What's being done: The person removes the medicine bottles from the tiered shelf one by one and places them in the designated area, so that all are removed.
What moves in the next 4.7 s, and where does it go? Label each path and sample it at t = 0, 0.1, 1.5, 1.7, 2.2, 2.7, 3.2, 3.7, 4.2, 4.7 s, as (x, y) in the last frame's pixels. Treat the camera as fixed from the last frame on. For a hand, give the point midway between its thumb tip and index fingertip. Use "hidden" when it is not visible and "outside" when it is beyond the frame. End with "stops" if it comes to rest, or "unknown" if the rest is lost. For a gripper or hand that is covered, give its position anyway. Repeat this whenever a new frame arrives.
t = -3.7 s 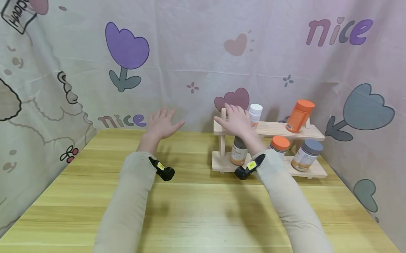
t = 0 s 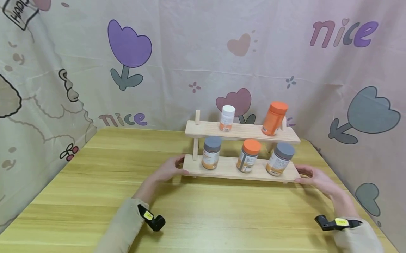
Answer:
wooden two-tier shelf: (242, 149) (237, 149) (183, 146) stops
orange medicine bottle: (275, 118) (270, 118) (215, 114) (215, 114) (215, 114) (215, 114) (215, 114) (215, 114) (216, 114) (237, 106)
small white medicine bottle: (227, 118) (222, 118) (168, 114) stops
gray-lidded medicine jar: (280, 159) (275, 159) (219, 155) stops
orange-lidded medicine jar: (249, 156) (244, 156) (187, 152) stops
gray-lidded medicine jar: (211, 153) (206, 153) (149, 150) stops
right hand: (293, 174) (288, 174) (237, 169) (237, 169) (247, 153) (243, 120) (221, 110) (212, 112) (212, 113) (233, 105)

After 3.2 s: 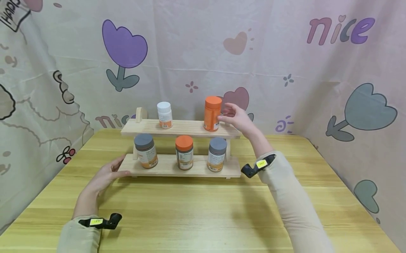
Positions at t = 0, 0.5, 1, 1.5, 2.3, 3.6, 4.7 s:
orange medicine bottle: (213, 114) (213, 114) (213, 114) (235, 106) (265, 127) (255, 146) (255, 145)
right hand: (218, 110) (209, 112) (209, 113) (230, 105) (262, 126) (254, 146) (267, 123)

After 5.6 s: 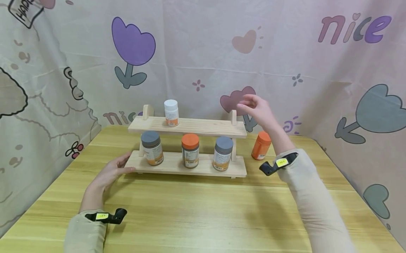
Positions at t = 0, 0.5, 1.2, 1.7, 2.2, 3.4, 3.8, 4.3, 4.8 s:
small white medicine bottle: (171, 113) (171, 113) (171, 113) (171, 113) (171, 113) (197, 104) (218, 105) (246, 112) (273, 124)
right hand: (237, 100) (201, 101) (173, 107) (166, 110) (167, 112) (193, 102) (215, 104) (243, 111) (271, 123)

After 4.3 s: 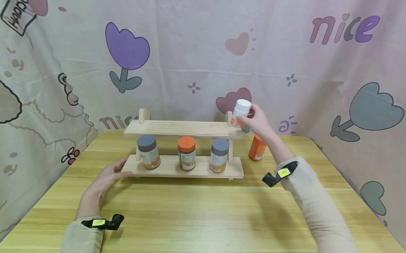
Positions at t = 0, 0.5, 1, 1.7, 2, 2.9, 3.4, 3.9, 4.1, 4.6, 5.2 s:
small white medicine bottle: (240, 113) (268, 125) (286, 134) (287, 146) (285, 148) (283, 151) stops
right hand: (238, 113) (266, 124) (287, 134) (287, 147) (285, 149) (283, 152) (287, 151) (291, 147) (290, 145) (275, 138) (245, 141)

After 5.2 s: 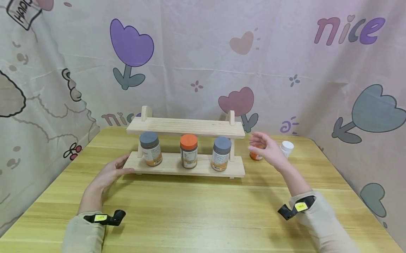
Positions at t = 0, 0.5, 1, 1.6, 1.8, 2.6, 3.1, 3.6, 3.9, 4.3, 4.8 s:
gray-lidded medicine jar: (221, 155) (221, 155) (221, 154) (222, 154) (225, 155) (256, 152) (267, 157) (266, 163) stops
right hand: (247, 141) (229, 148) (219, 151) (218, 152) (222, 151) (253, 147) (265, 152) (265, 158) stops

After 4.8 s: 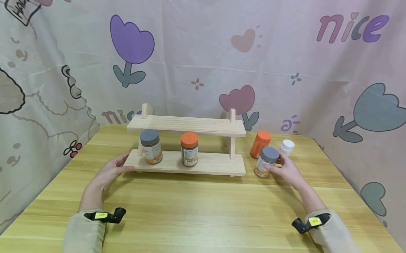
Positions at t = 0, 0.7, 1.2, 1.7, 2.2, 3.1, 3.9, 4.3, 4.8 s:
orange-lidded medicine jar: (190, 150) (190, 150) (190, 150) (190, 150) (190, 150) (189, 150) (193, 152) (202, 153) (217, 153)
right hand: (267, 159) (272, 146) (255, 130) (226, 131) (200, 141) (185, 149) (188, 152) (196, 151) (213, 151)

